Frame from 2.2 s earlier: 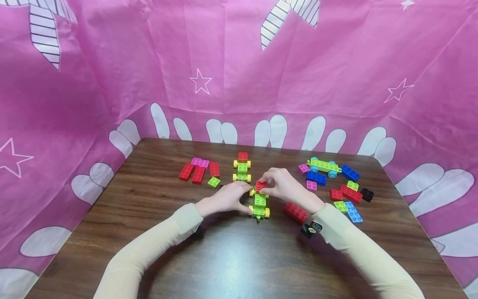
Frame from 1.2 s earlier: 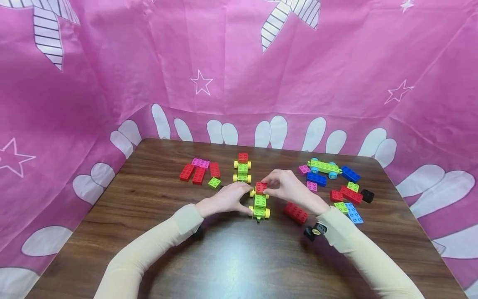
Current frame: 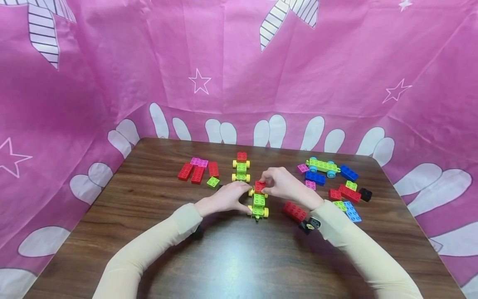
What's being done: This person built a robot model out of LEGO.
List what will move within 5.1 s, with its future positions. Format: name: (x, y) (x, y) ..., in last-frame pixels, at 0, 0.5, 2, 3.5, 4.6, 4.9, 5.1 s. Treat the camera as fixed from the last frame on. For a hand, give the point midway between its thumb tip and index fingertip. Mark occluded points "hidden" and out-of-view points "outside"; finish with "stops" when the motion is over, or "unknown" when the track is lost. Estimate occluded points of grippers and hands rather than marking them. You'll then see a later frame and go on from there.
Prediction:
small red square brick: (260, 187) (260, 187) (261, 187) (262, 187) (266, 183) stops
right hand: (266, 190) (266, 190) (267, 189) (272, 189) (328, 191) (347, 197) (357, 202)

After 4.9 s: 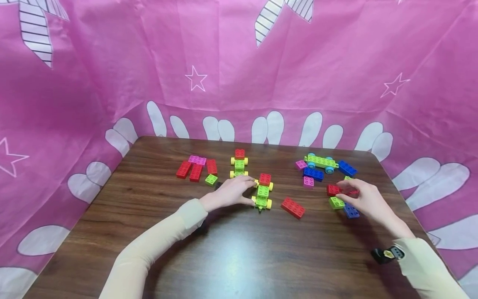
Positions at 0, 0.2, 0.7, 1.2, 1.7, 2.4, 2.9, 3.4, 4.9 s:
small red square brick: (265, 179) (266, 178) (267, 175) (268, 170) (268, 169) (269, 165) (271, 162) stops
green brick car with yellow wheels: (263, 194) (264, 192) (265, 189) (266, 185) (266, 183) (267, 179) (268, 176) stops
light blue rectangular brick: (351, 210) (351, 210) (349, 206) (350, 206) (357, 209) (355, 221) (329, 229) (295, 234) (256, 218)
left hand: (261, 196) (262, 196) (264, 192) (264, 192) (262, 191) (260, 187) (261, 184) (263, 181) (194, 162)
right hand: (344, 193) (355, 198) (361, 213) (359, 215) (372, 218) (370, 227) (344, 235) (309, 241) (269, 223)

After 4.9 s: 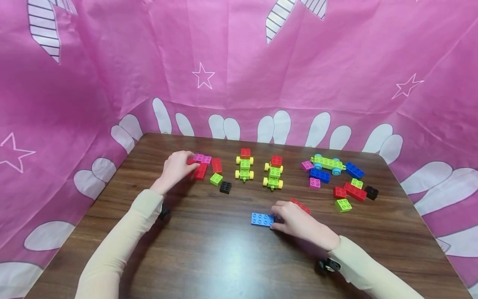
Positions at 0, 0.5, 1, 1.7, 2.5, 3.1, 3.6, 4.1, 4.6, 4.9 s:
light blue rectangular brick: (262, 219) (260, 214) (259, 211) (258, 208) stops
long red brick: (189, 168) (189, 168) (188, 166) (187, 166) (189, 159) (219, 171) (236, 188) (243, 198) stops
left hand: (200, 161) (193, 162) (190, 164) (189, 167) (191, 160) (223, 173) (241, 191) (249, 201) stops
right hand: (275, 225) (273, 218) (271, 215) stops

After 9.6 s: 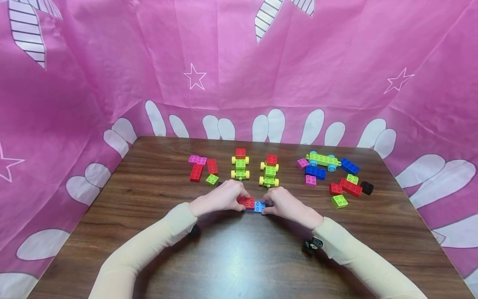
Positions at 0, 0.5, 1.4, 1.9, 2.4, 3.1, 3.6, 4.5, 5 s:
left hand: (253, 206) (254, 206) (254, 207) (256, 206) (257, 205) (247, 205) (245, 205) stops
right hand: (267, 210) (266, 210) (267, 211) (267, 211) (267, 211) (267, 210) (267, 211) (270, 208) (291, 203)

